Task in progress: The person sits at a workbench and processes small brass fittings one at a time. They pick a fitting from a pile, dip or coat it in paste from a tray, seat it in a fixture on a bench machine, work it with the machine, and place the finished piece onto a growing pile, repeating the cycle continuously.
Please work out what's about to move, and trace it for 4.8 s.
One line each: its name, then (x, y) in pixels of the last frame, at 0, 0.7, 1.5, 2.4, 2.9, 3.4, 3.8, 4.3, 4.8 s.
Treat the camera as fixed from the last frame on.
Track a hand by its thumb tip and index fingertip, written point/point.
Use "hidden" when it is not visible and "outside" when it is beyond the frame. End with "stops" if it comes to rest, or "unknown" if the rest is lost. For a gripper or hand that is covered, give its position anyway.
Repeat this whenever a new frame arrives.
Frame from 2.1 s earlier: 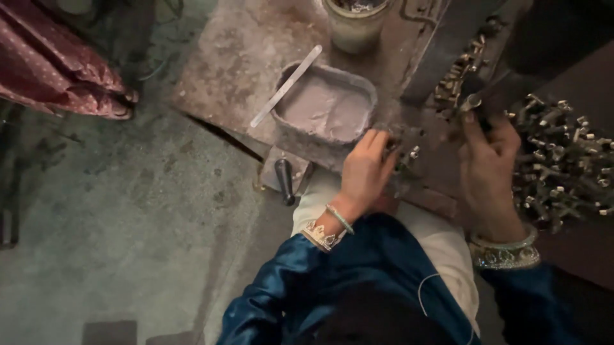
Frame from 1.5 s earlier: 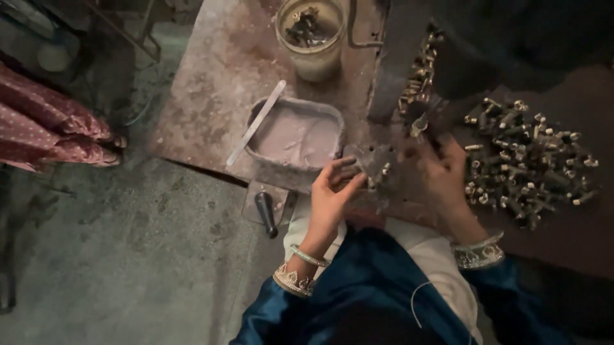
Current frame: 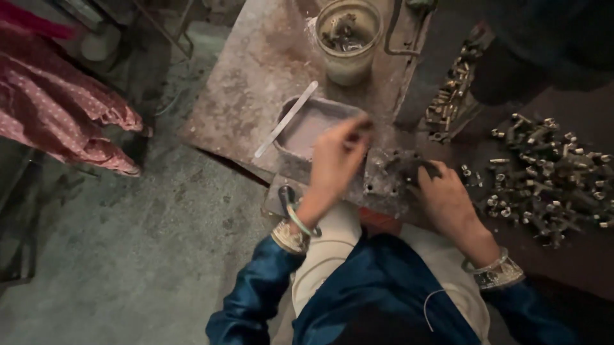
dark cloth pad: (420, 171) (462, 137) (450, 112) (449, 129) (445, 128) (474, 131) (465, 118) (465, 127) (454, 129)
brass fitting: hidden (451, 121) (433, 116) (431, 130) (424, 128) (460, 126) (465, 124) (462, 128) (451, 132)
small brass pin: hidden hidden hidden hidden hidden (332, 159) (345, 159) (359, 159) (384, 187)
left hand: (367, 136)/(364, 115) (434, 143)/(430, 116) (454, 165)/(463, 156) (398, 211)/(407, 169) (449, 196)/(451, 192) (330, 164)/(333, 154) (344, 157)/(343, 154) (348, 160)/(352, 154) (380, 195)/(378, 186)
right hand: (419, 188)/(420, 168) (450, 148)/(448, 138) (445, 132)/(434, 130) (441, 145)/(432, 135) (436, 142)/(427, 134) (459, 142)/(458, 146) (461, 137)/(455, 150) (455, 145)/(453, 145) (451, 142)/(449, 144)

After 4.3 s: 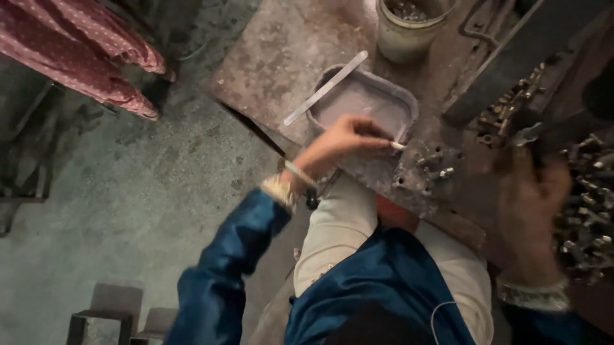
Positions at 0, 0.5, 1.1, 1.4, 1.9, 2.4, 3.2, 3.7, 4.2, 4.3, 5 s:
dark cloth pad: (531, 134) (517, 134) (522, 137) (508, 150) (511, 145) (492, 172) (448, 227) outside outside outside outside
brass fitting: (526, 135) (513, 136) (515, 128) (499, 136) (504, 139) (473, 160) hidden hidden hidden hidden hidden
small brass pin: (397, 146) (418, 181) hidden hidden hidden hidden hidden hidden hidden hidden hidden
pile of brass fittings: (585, 206) (585, 206) (585, 206) (585, 206) (585, 206) (585, 206) (585, 206) (585, 206) (607, 206) (592, 206) outside
left hand: (385, 144)/(390, 139) (412, 189)/(412, 179) (424, 167)/(428, 150) (425, 166)/(425, 150) (447, 161)/(447, 129) (415, 168)/(428, 150) (459, 237)/(459, 225) (468, 290)/(478, 274) outside/(613, 133) outside (590, 176)/(595, 155)
right hand: (511, 152)/(509, 152) (509, 148)/(505, 150) (504, 146)/(505, 144) (502, 144)/(510, 151) (501, 153)/(500, 149) (471, 181)/(466, 177) (434, 236)/(434, 221) outside outside outside outside

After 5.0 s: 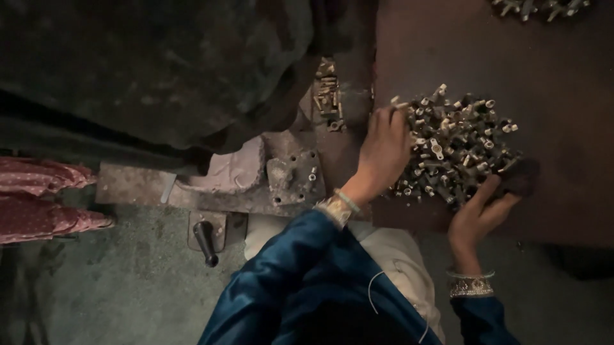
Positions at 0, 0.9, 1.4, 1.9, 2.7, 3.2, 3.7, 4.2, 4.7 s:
dark cloth pad: (518, 177) (519, 177) (514, 178) (510, 179) (509, 184) (512, 180) (515, 183) (516, 179) (532, 186)
pile of brass fittings: (453, 144) (450, 157) (443, 159) (430, 163) (434, 168) (430, 160) (436, 160) (440, 158) (433, 158)
left hand: (408, 130)/(401, 112) (415, 130)/(413, 118) (427, 165)/(440, 149) (379, 183)/(378, 171) (387, 174)/(389, 159) (379, 201)/(397, 187) (389, 207)/(403, 196) (429, 158)/(435, 138) (429, 191)/(441, 172)
right hand: (493, 180)/(513, 172) (492, 180)/(514, 169) (490, 179)/(506, 170) (488, 181)/(504, 171) (486, 184)/(503, 175) (487, 182)/(504, 172) (492, 184)/(509, 173) (494, 180)/(503, 174) (506, 182)/(525, 179)

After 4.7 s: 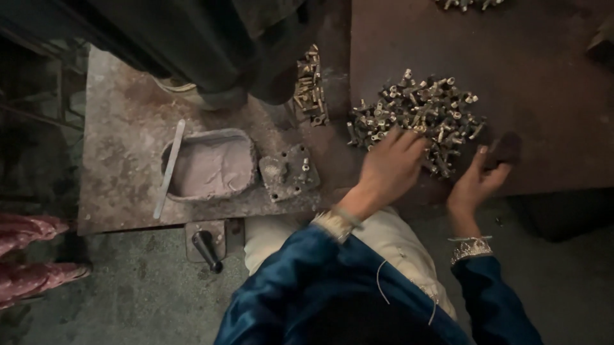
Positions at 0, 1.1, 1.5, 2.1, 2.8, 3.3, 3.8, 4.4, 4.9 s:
dark cloth pad: (504, 149) (514, 112) (513, 79) (530, 113) (533, 113) (529, 114) (525, 112) (518, 108) (392, 131)
pile of brass fittings: (419, 122) (440, 120) (432, 120) (433, 132) (428, 128) (419, 125) (429, 132) (428, 129) (404, 143)
left hand: (417, 162)/(425, 143) (442, 83)/(428, 36) (391, 126)/(391, 106) (424, 100)/(454, 79) (472, 98)/(481, 66) (484, 99)/(474, 83) (422, 117)/(430, 96) (414, 97)/(409, 86) (350, 239)/(354, 231)
right hand: (481, 149)/(496, 144) (490, 114)/(511, 108) (489, 82)/(506, 77) (510, 111)/(518, 110) (522, 109)/(526, 104) (522, 108)/(523, 104) (516, 107)/(515, 105) (500, 107)/(512, 104) (383, 145)/(392, 122)

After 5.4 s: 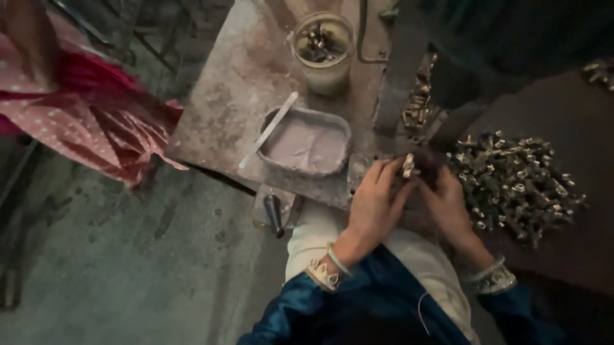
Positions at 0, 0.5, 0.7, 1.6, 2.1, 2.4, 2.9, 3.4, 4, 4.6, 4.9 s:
dark cloth pad: (428, 166) (430, 142) (436, 144) (408, 118) (402, 125) (402, 124) (404, 125) (430, 90) (440, 103) (438, 101) (424, 99)
brass fitting: (409, 166) (416, 136) (424, 131) (420, 124) (424, 123) (428, 123) (429, 126) (444, 116) (454, 131) (450, 131) (443, 124)
brass fitting: hidden hidden hidden (436, 228) (400, 218) (442, 196) (417, 186) (397, 178) stops
small brass pin: hidden hidden hidden hidden hidden (455, 193) (435, 184) hidden hidden (344, 157) (382, 187)
left hand: (411, 186)/(401, 159) (411, 150)/(411, 131) (419, 146)/(420, 123) (434, 222)/(432, 216) (403, 216)/(408, 217) (434, 210)/(439, 187) (394, 187)/(395, 175) (420, 217)/(424, 209) (335, 162)/(338, 159) (336, 157)/(337, 150) (379, 200)/(377, 189)
right hand: (413, 180)/(418, 157) (417, 151)/(417, 137) (422, 144)/(419, 134) (404, 125)/(408, 112) (399, 139)/(398, 108) (404, 142)/(397, 98) (404, 141)/(401, 89) (428, 102)/(442, 104) (433, 113)/(443, 115) (425, 116)/(433, 118) (422, 109)/(427, 124)

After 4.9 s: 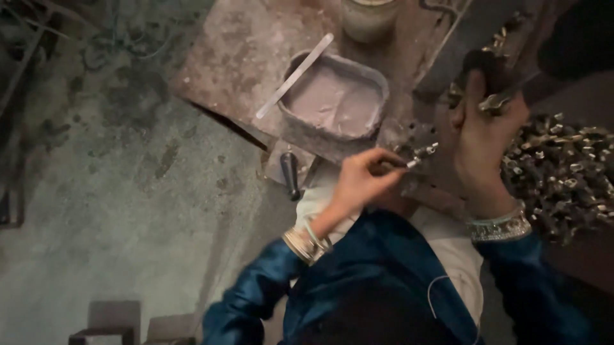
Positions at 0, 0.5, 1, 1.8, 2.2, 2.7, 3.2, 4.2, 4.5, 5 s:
dark cloth pad: (483, 70) (488, 78) (473, 79) (472, 83) (463, 112) (435, 158) (460, 131) (466, 84) (453, 80) (447, 92)
brass fitting: (493, 103) (496, 110) (483, 114) (468, 130) (461, 137) outside hidden hidden hidden hidden
brass fitting: (427, 150) (427, 150) (427, 150) hidden hidden hidden (461, 149) (478, 105) (479, 95) (478, 99)
left hand: (402, 177)/(402, 165) (413, 185)/(414, 170) (406, 152)/(398, 141) (471, 138)/(487, 113) (428, 143)/(439, 123) (368, 8)/outside (455, 162)/(457, 142) (434, 203)/(443, 175) (464, 184)/(483, 159) (465, 187)/(473, 171)
right hand: (477, 82)/(478, 100) (475, 83)/(477, 94) (462, 86)/(458, 103) (475, 99)/(461, 96) (451, 128)/(464, 113) (439, 182)/(430, 161) (447, 143)/(450, 126) (456, 89)/(458, 90) (460, 77)/(463, 74) (441, 112)/(450, 120)

